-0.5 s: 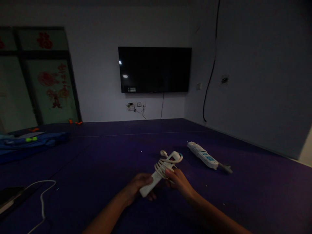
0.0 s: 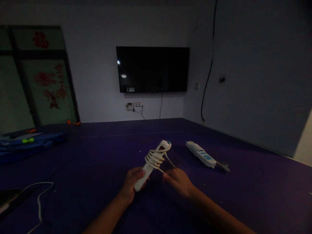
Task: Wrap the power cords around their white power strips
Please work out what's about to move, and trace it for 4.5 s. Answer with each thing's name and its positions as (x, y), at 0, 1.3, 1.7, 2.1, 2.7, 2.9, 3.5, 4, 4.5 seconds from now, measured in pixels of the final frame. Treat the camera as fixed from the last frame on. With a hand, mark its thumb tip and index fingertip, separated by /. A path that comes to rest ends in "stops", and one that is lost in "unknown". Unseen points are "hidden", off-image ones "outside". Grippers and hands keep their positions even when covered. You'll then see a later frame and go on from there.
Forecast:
white power strip with cord: (153, 163) (148, 160) (157, 176) (171, 199) (165, 174) (148, 159) (156, 161) (159, 164) (166, 161)
left hand: (144, 170)/(148, 174) (145, 172)/(138, 162) (149, 190)/(147, 171) (155, 216)/(155, 199) (149, 191)/(152, 179) (141, 169)/(150, 177) (154, 175)/(151, 170) (158, 178)/(149, 167) (166, 192)/(155, 167)
right hand: (162, 173)/(168, 184) (163, 175)/(165, 178) (162, 187)/(167, 181) (168, 200)/(170, 183) (165, 176)/(165, 180) (160, 167)/(154, 167) (161, 174)/(155, 168) (158, 171)/(156, 173) (168, 161)/(166, 164)

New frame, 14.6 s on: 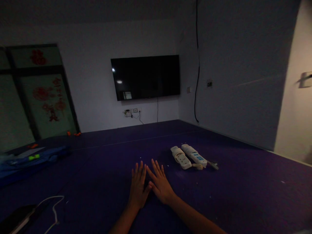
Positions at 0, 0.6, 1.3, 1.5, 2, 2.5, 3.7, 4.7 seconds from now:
white power strip with cord: (181, 157) (181, 157) (181, 157) (181, 157) (181, 157) (181, 157) (176, 155) (157, 160)
left hand: (152, 185)/(145, 167) (153, 183)/(145, 166) (152, 183)/(147, 167) (151, 182)/(147, 166) (141, 178)/(140, 190) (137, 177)/(139, 189) (138, 175)/(140, 188) (148, 176)/(150, 177)
right hand: (147, 184)/(146, 168) (148, 181)/(146, 167) (148, 181)/(147, 167) (149, 181)/(147, 166) (172, 166)/(168, 170) (176, 151)/(180, 145) (177, 160)/(179, 150) (160, 157)/(155, 159)

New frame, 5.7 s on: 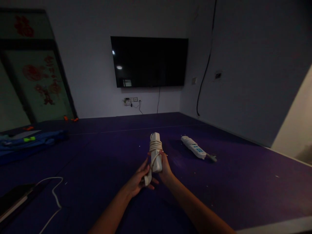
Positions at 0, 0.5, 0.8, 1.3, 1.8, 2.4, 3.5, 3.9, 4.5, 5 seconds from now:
white power strip with cord: (156, 152) (155, 151) (152, 152) (151, 152) (145, 152) (139, 154) (152, 165) (156, 172) (143, 159) (137, 156)
left hand: (149, 165)/(150, 157) (149, 164)/(152, 161) (151, 169)/(153, 162) (149, 167)/(154, 166) (144, 159)/(147, 157) (137, 161)/(141, 157) (146, 165)/(152, 170) (152, 170)/(156, 177) (138, 157)/(146, 160) (130, 155)/(140, 155)
right hand: (160, 151)/(153, 152) (156, 154)/(155, 148) (155, 155)/(157, 146) (154, 156)/(159, 146) (148, 161)/(154, 148) (152, 156)/(150, 149) (165, 147)/(163, 144) (169, 145)/(168, 144) (176, 142)/(175, 144) (177, 146)/(177, 148)

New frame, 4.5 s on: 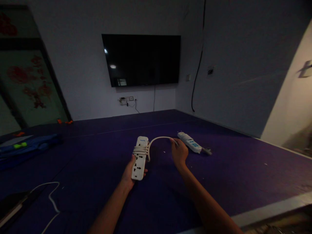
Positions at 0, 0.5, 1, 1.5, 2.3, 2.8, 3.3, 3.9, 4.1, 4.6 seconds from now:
white power strip with cord: (140, 157) (134, 154) (135, 155) (137, 156) (140, 157) (145, 161) (151, 169) (140, 158) (141, 159) (138, 157)
left hand: (135, 155)/(143, 158) (127, 154)/(137, 153) (128, 154)/(139, 154) (131, 154)/(141, 155) (133, 156)/(143, 157) (137, 158)/(150, 163) (145, 164)/(156, 172) (133, 157)/(145, 158) (133, 157)/(146, 159) (130, 155)/(142, 156)
right hand: (172, 139)/(171, 141) (173, 143)/(174, 144) (173, 147)/(175, 148) (173, 151)/(172, 152) (146, 170)/(146, 169) (149, 163)/(146, 163) (162, 150)/(160, 152) (164, 148)/(163, 151) (163, 153)/(158, 145) (153, 154)/(146, 147)

